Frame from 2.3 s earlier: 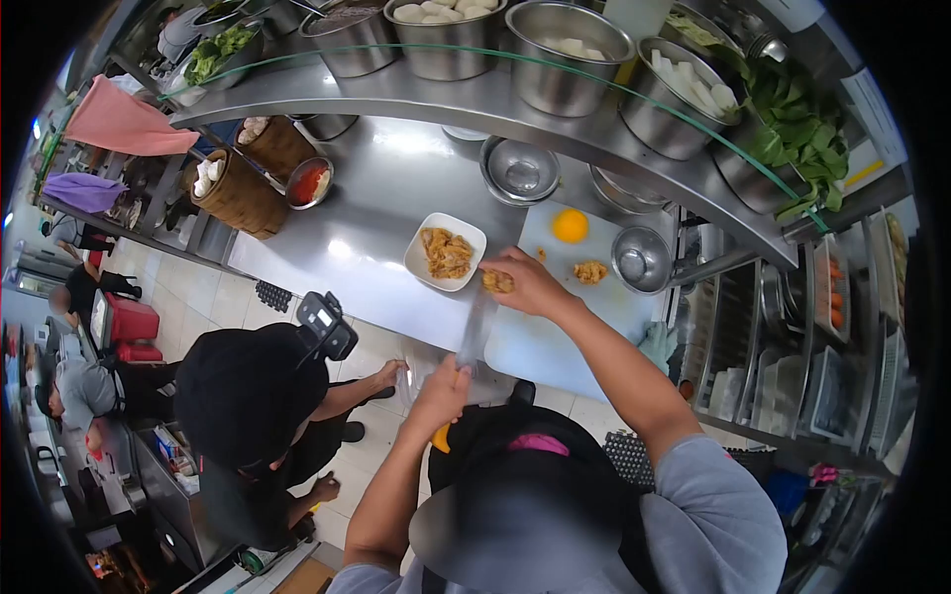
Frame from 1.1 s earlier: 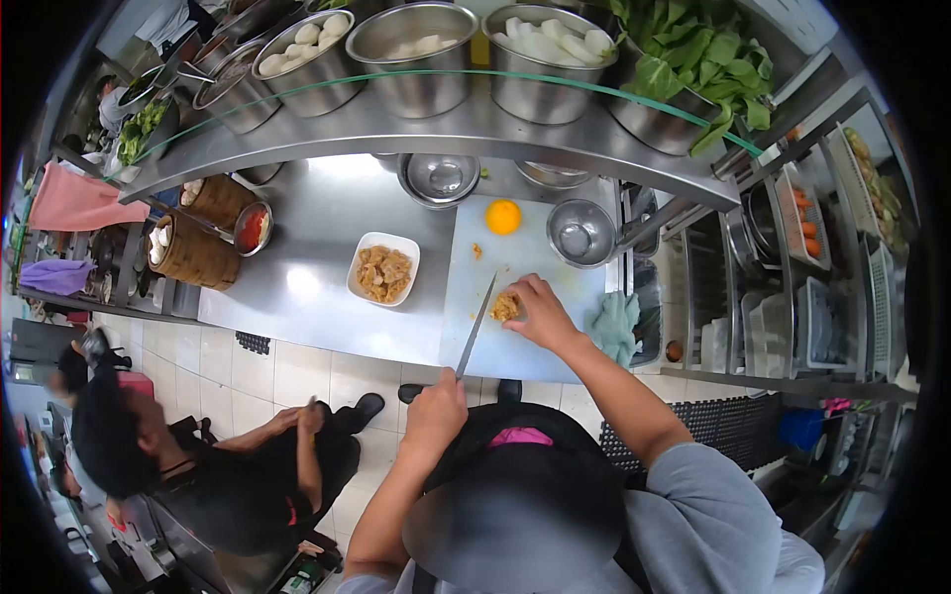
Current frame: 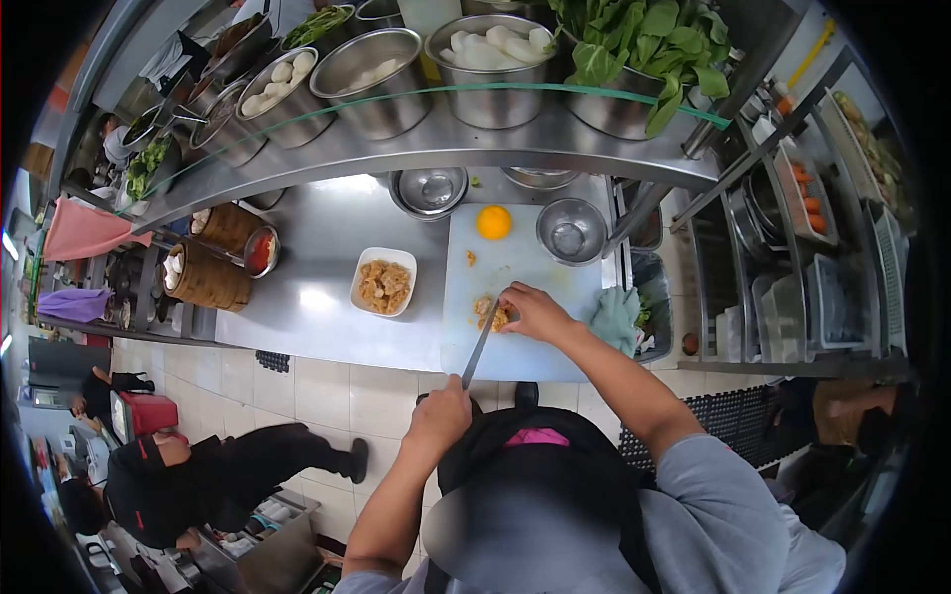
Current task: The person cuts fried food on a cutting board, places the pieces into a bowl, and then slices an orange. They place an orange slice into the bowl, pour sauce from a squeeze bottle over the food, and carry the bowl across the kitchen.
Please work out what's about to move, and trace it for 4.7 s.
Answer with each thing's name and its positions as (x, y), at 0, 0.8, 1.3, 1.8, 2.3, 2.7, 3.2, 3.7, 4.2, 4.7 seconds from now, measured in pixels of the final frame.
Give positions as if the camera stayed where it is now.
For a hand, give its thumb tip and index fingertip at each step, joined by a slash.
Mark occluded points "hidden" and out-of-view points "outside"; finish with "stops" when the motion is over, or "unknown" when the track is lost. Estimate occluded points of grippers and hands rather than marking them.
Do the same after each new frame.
knife with orange handle: (474, 361) (478, 359) (489, 345) (489, 335) (488, 366) (491, 372) (497, 369) (474, 354) (481, 373) (467, 364)
left hand: (463, 389)/(453, 387) (469, 391)/(456, 387) (483, 371)/(473, 370) (480, 360)/(471, 358) (481, 399)/(469, 398) (484, 401)/(472, 399) (490, 398)/(479, 396) (466, 386)/(453, 385) (467, 407)/(456, 403) (456, 398)/(444, 395)
right hand: (504, 328)/(505, 303) (511, 324)/(511, 305) (512, 326)/(515, 301) (521, 330)/(522, 304) (519, 315)/(521, 309) (523, 317)/(526, 316) (525, 317)/(528, 314) (532, 319)/(531, 303) (518, 335)/(513, 322) (520, 334)/(519, 323)

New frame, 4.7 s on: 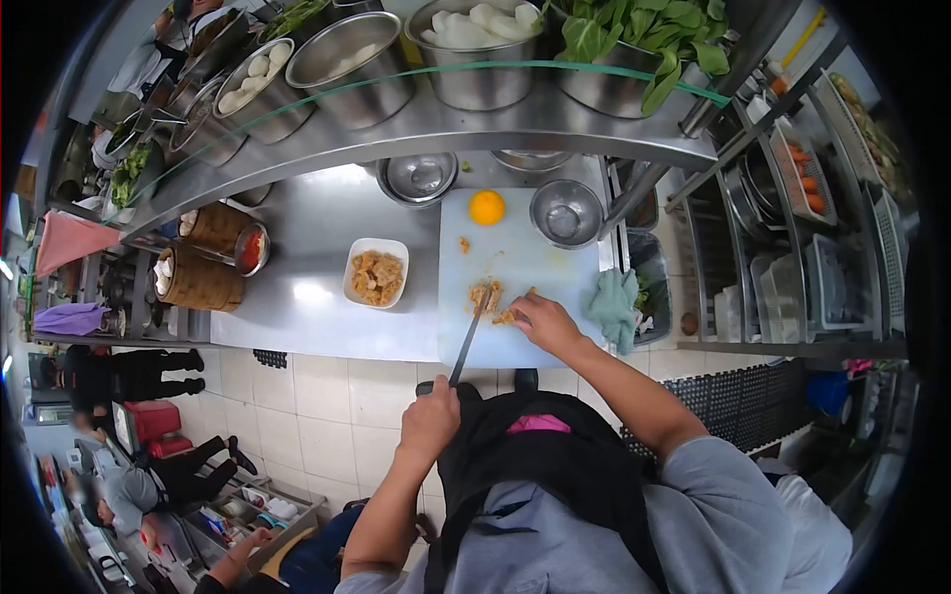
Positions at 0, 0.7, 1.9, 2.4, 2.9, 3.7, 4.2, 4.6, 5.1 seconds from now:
knife with orange handle: (464, 353) (477, 358) (391, 344) (338, 335) (326, 306) (328, 298) (352, 323) (431, 299) (463, 304)
large piece of fried food: (486, 298) (487, 299) (416, 273) (384, 258) (384, 258) (384, 258) (384, 258) hidden hidden
small morsel of fried food: (464, 244) (464, 244) (464, 244) (464, 244) (464, 244) (464, 244) (481, 250) (508, 290) (660, 549)
left hand: (454, 389)/(442, 387) (468, 386)/(457, 385) (390, 359)/(393, 367) (338, 362)/(333, 365) (322, 332)/(318, 307) (329, 321)/(324, 302) (345, 358)/(342, 333) (411, 329)/(416, 304) (447, 341)/(445, 317)
right hand: (517, 320)/(515, 309) (507, 318)/(504, 302) (415, 280)/(392, 254) (451, 235)/(461, 237) (603, 289)/(613, 287) (515, 273)/(512, 258) (474, 255)/(473, 240) (333, 579)/(304, 554) outside

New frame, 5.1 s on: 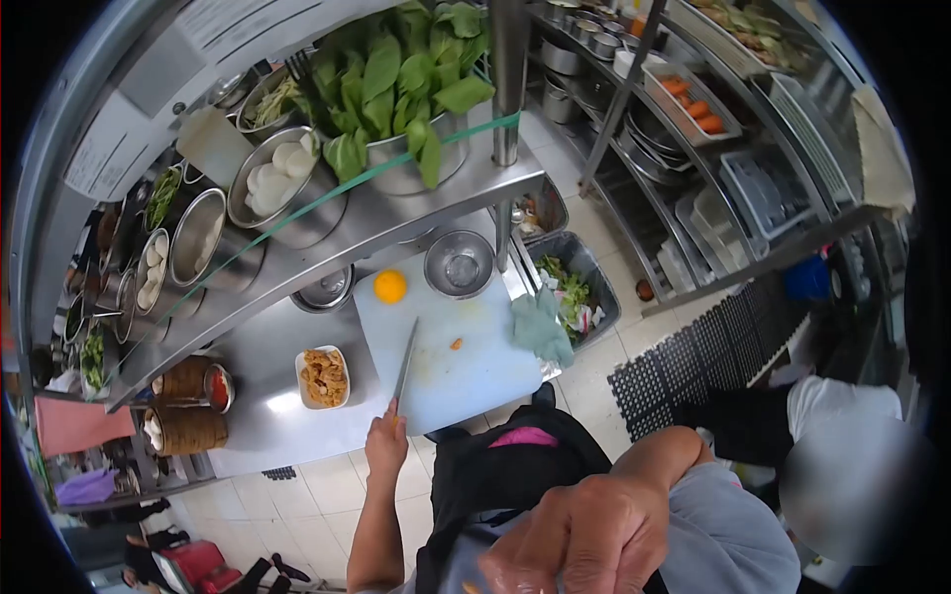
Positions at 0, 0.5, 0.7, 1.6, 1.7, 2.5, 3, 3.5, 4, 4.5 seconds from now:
knife with orange handle: (401, 380) (411, 361) (392, 383) (393, 415) (386, 418) (396, 377) (400, 381) (399, 379) (403, 379) (386, 394)
left hand: (400, 416)/(391, 397) (419, 395)/(403, 376) (405, 412)/(390, 394) (399, 445)/(388, 424) (394, 453)/(384, 433) (406, 413)/(394, 387) (408, 413)/(398, 387) (406, 413)/(399, 388) (410, 415)/(401, 387) (388, 435)/(383, 407)
right hand: outside (547, 342)/(532, 326) (547, 338)/(533, 326) (383, 299)/(370, 276) (377, 293)/(367, 269) (305, 362)/(297, 348) (312, 358)/(304, 355) (313, 367)/(308, 369) (313, 372)/(308, 369) (539, 326)/(534, 314)

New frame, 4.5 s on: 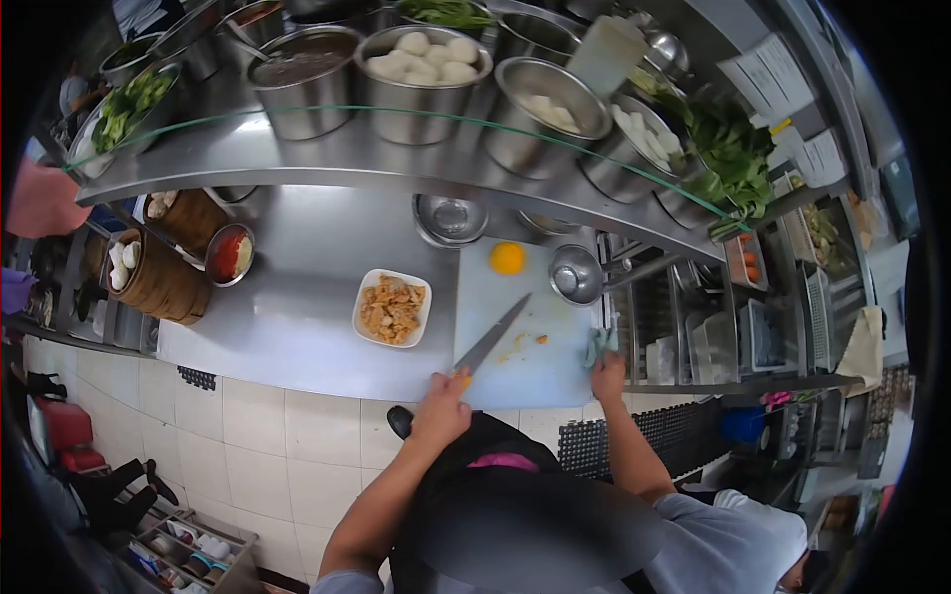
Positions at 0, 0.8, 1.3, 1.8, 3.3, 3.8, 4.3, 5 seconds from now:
knife with orange handle: (475, 356) (467, 390) (467, 398) (580, 362) (455, 394) (480, 345) (497, 342) (500, 341)
orange: (507, 258) (503, 261) (528, 261) hidden (507, 281) (506, 310) stops
green cloth: (599, 347) (614, 344) (625, 342) (609, 363) (599, 334) stops
left hand: (456, 399)/(464, 368) (460, 412)/(464, 419) (465, 422)/(467, 427) (558, 393)/(570, 372) (462, 418)/(448, 421) (479, 368)/(472, 364) (487, 382)/(485, 379) (493, 381)/(490, 376)
right hand: (601, 355)/(602, 344) (508, 268)/(502, 234) (538, 293)/(536, 260) (605, 370)/(609, 346) (503, 297)/(500, 263) (511, 324)/(511, 294) stops

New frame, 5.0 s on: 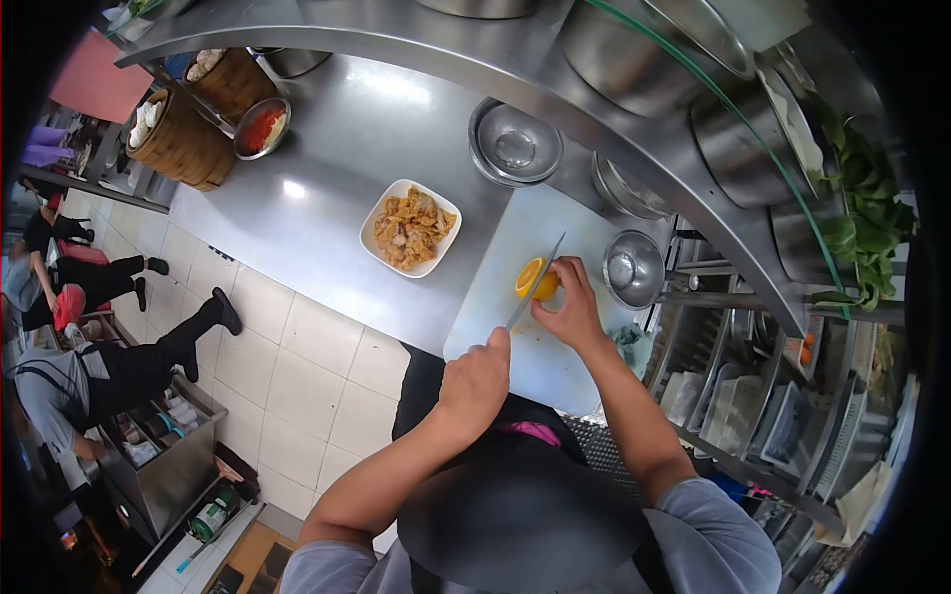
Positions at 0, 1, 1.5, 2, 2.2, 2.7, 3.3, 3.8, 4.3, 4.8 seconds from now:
knife with orange handle: (517, 312) (528, 291) (526, 294) (527, 289) (529, 285) (522, 292) (495, 320) (477, 310) (479, 297) (441, 325)
orange: (539, 281) (541, 280) (542, 281) (541, 280) (542, 279) (541, 278) (543, 276) (573, 234) (585, 255) (585, 255)
left hand: (491, 354)/(490, 348) (501, 331)/(501, 322) (500, 338)/(499, 329) (504, 329)/(503, 317) (506, 322)/(505, 312) (500, 330)/(498, 319) (476, 355)/(472, 346) (462, 347)/(453, 342) (465, 334)/(456, 325) (440, 355)/(426, 351)
right hand: (537, 296)/(550, 264) (540, 295)/(551, 262) (541, 296)/(554, 264) (540, 296)/(554, 263) (541, 296)/(554, 263) (541, 295)/(554, 263) (542, 292)/(554, 256) (558, 256)/(562, 228) (529, 273)/(512, 250) (518, 289)/(509, 251)

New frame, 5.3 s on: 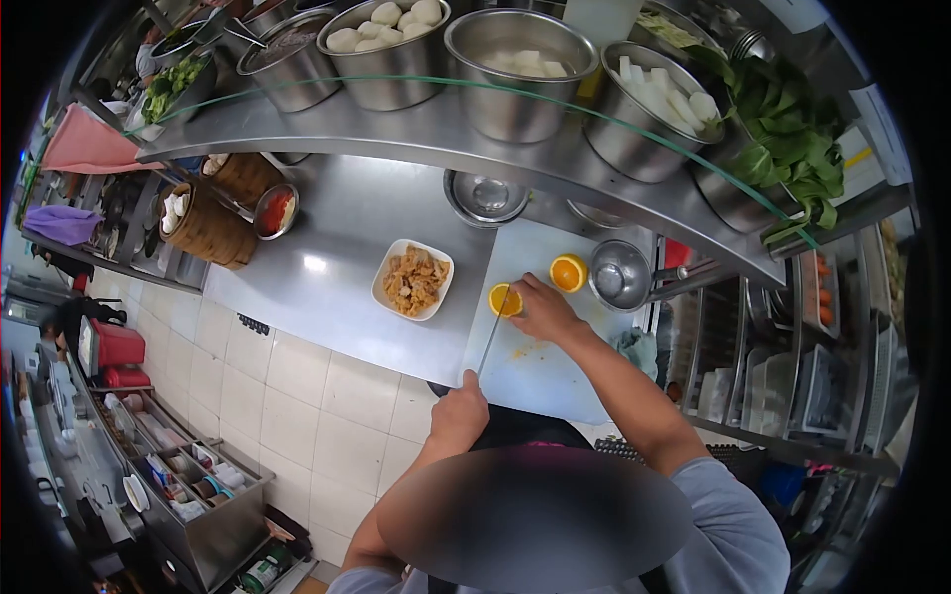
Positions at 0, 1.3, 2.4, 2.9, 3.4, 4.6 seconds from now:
knife with orange handle: (486, 353) (441, 366) (488, 377) (442, 372) (415, 374) (468, 349)
orange half-slice: (498, 298) (450, 282) (405, 284) stops
orange half-slice: (514, 303) hidden (511, 302) (443, 283) (412, 280) (412, 278)
left hand: (479, 388)/(467, 381) (436, 374)/(439, 396) (481, 394)/(481, 412) (439, 381)/(444, 402) (410, 388)/(420, 408) (460, 387)/(454, 362)
right hand: (517, 315)/(514, 287) (457, 288)/(451, 277) (517, 307)/(515, 293) (452, 290)/(446, 280) (426, 276)/(418, 271) (600, 321)/(598, 313)

